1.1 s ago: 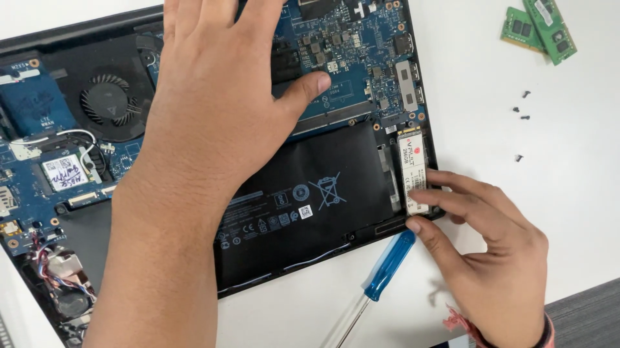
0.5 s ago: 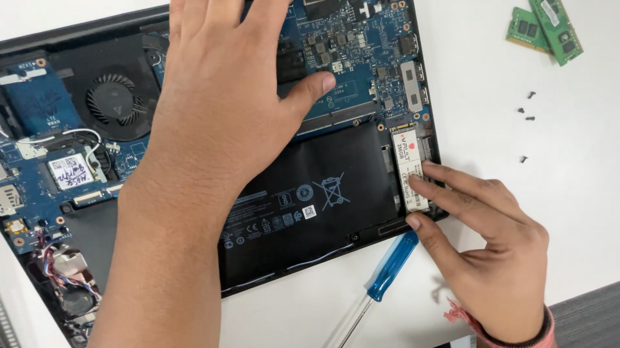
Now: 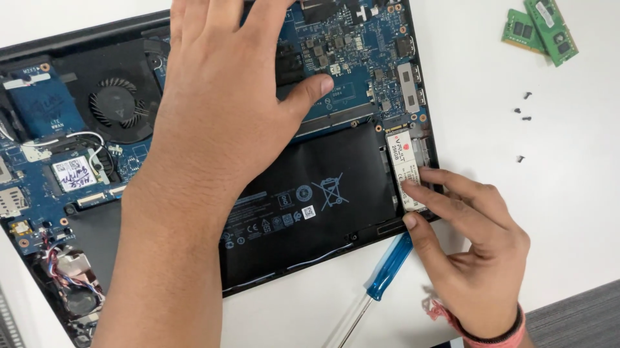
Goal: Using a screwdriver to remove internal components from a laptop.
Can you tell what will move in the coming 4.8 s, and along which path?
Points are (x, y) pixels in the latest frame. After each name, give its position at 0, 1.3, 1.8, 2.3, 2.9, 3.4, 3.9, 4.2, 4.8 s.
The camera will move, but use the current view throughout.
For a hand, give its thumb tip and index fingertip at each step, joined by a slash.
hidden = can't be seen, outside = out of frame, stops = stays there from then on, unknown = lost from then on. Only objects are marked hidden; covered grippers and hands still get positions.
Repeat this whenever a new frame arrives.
white-labeled M.2 SSD: (406, 171) (418, 167) (421, 170) (420, 172) (426, 170) (418, 172) (411, 177) stops
right hand: (408, 218)/(416, 181) (410, 210)/(433, 172) (422, 213)/(438, 178) (423, 212)/(441, 183) (418, 209)/(454, 167) (413, 214)/(441, 189) (408, 219)/(432, 198) (414, 220)/(438, 204) (412, 220)/(434, 208)

